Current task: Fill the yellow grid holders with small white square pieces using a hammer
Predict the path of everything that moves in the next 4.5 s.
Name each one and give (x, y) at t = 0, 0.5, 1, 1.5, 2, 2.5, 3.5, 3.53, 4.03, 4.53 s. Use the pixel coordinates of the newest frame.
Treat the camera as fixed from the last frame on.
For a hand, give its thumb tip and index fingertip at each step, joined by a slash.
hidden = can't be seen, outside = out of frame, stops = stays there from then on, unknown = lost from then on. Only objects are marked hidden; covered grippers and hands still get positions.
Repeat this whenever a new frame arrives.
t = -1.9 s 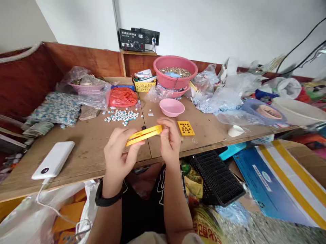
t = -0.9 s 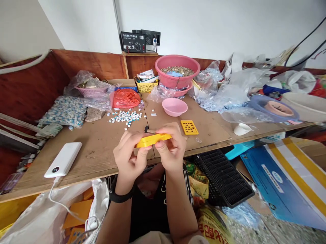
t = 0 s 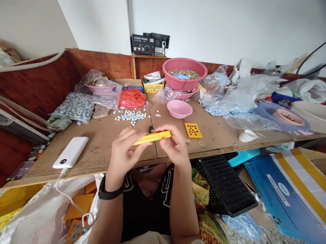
yellow grid holder: (152, 138) (150, 139) (147, 134) (144, 148) (145, 145) (145, 144) (149, 146) (148, 146) (149, 145) (151, 143)
small wooden-handled hammer: (186, 141) (186, 141) (186, 141) (186, 141) (186, 141) (186, 141) (157, 137) (157, 137) (150, 147) hidden
left hand: (153, 142)/(151, 137) (151, 138)/(148, 137) (151, 151)/(152, 144) (126, 126)/(127, 126) (135, 130)/(135, 131) (138, 133)/(137, 133) (144, 140)/(144, 137) (143, 140)/(143, 136) (145, 151)/(143, 139) (138, 136)/(136, 133)
right hand: (160, 138)/(159, 132) (156, 133)/(158, 125) (145, 134)/(148, 128) (140, 140)/(140, 134) (146, 154)/(144, 147) (151, 152)/(147, 147) (168, 145)/(171, 153) (167, 146)/(171, 154) (160, 153)/(167, 161) unknown

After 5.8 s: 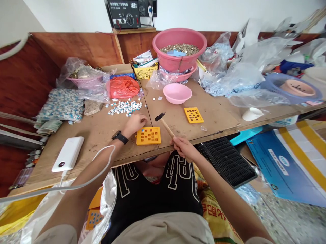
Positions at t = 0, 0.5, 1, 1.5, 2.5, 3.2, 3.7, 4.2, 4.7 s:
small wooden-handled hammer: (170, 131) (172, 131) (173, 130) (171, 131) (171, 126) (174, 126) (175, 126) (174, 126) (174, 138)
left hand: (144, 121)/(148, 122) (146, 130)/(151, 132) (146, 129)/(149, 129) (146, 129)/(149, 129) (124, 115)/(126, 114) (137, 117)/(137, 119) (154, 126)/(154, 128) (153, 129)/(152, 133) (151, 131)/(153, 133)
right hand: (172, 137)/(171, 143) (173, 137)/(171, 141) (172, 138)/(173, 141) (170, 138)/(172, 142) (173, 133)/(175, 138) (173, 131)/(174, 136) (174, 131)/(174, 136) (175, 133)/(174, 138) (178, 147)/(182, 154)

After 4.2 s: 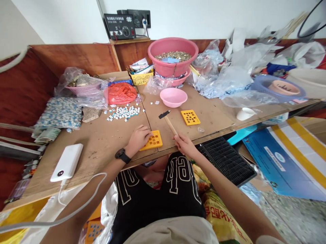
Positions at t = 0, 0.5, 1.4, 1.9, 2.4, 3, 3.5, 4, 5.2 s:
yellow grid holder: (150, 140) (150, 141) (150, 143) (150, 143) (150, 143) (149, 136) (146, 132) stops
small wooden-handled hammer: (173, 129) (173, 140) (166, 144) (173, 148) (185, 153) (161, 169) (166, 166) (163, 139) (168, 127)
left hand: (152, 133)/(151, 137) (151, 135)/(152, 137) (135, 127)/(136, 125) (127, 121)/(127, 121) (125, 125)/(124, 125) (142, 138)/(143, 139) (139, 131)/(141, 133) (138, 133)/(139, 136) (127, 118)/(128, 118)
right hand: (173, 135)/(173, 140) (177, 149)/(182, 156) (172, 151)/(174, 154) (177, 158)/(174, 159) (183, 164)/(178, 165) (159, 169)/(158, 177) (165, 171)/(164, 177) (165, 148)/(167, 155) (168, 134)/(168, 139)

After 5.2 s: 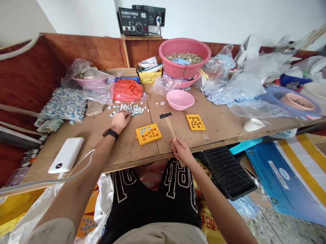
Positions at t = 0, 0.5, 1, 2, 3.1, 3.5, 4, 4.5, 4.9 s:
left hand: (131, 116)/(132, 116) (149, 132)/(150, 133) (149, 135)/(151, 135) (131, 119)/(133, 117) (151, 133)/(154, 133) (153, 132)/(151, 122) (141, 122)/(142, 121) (149, 110)/(149, 111) (155, 122)/(157, 123)
right hand: (172, 139)/(171, 143) (173, 139)/(171, 143) (173, 147)/(176, 152) (173, 140)/(174, 145) (176, 137)/(174, 142) (176, 142)/(178, 145) (175, 139)/(176, 145) (175, 133)/(175, 140) (175, 135)/(175, 140)

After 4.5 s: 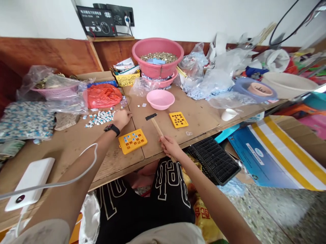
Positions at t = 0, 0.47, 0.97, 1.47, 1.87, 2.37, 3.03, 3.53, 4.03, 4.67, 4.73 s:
small wooden-handled hammer: (159, 131) (160, 131) (160, 132) (160, 132) (158, 131) (158, 132) (157, 133) (158, 132) (155, 136) (151, 144) (153, 138)
left hand: (131, 115)/(131, 116) (137, 127)/(139, 127) (139, 134)/(141, 135) (140, 135)/(142, 138) (134, 134)/(134, 130) (120, 127)/(122, 126) (125, 117)/(128, 118) (131, 143)/(133, 145) (130, 145)/(131, 146) (130, 149)/(126, 141) (130, 148)/(127, 140)
right hand: (158, 136)/(160, 142) (159, 137)/(160, 142) (159, 137)/(161, 142) (159, 138)/(161, 143) (161, 142)/(164, 146) unknown

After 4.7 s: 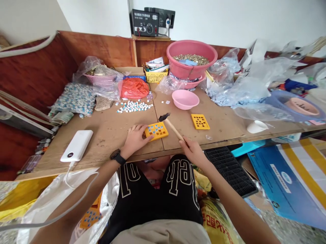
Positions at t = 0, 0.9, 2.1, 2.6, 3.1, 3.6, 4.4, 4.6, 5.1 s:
small wooden-handled hammer: (176, 131) (181, 126) (181, 127) (175, 128) (175, 130) (175, 132) (176, 129) stops
left hand: (152, 137)/(149, 129) (145, 110)/(145, 110) (151, 131)/(151, 131) (145, 127)/(139, 123) (165, 192)/(159, 195) (156, 130)/(156, 133) (134, 111)/(132, 111) (134, 114)/(135, 115) (133, 120)/(133, 120)
right hand: (179, 143)/(180, 146) (181, 132)/(180, 137) (182, 133)/(180, 138) (178, 141)/(176, 142) unknown

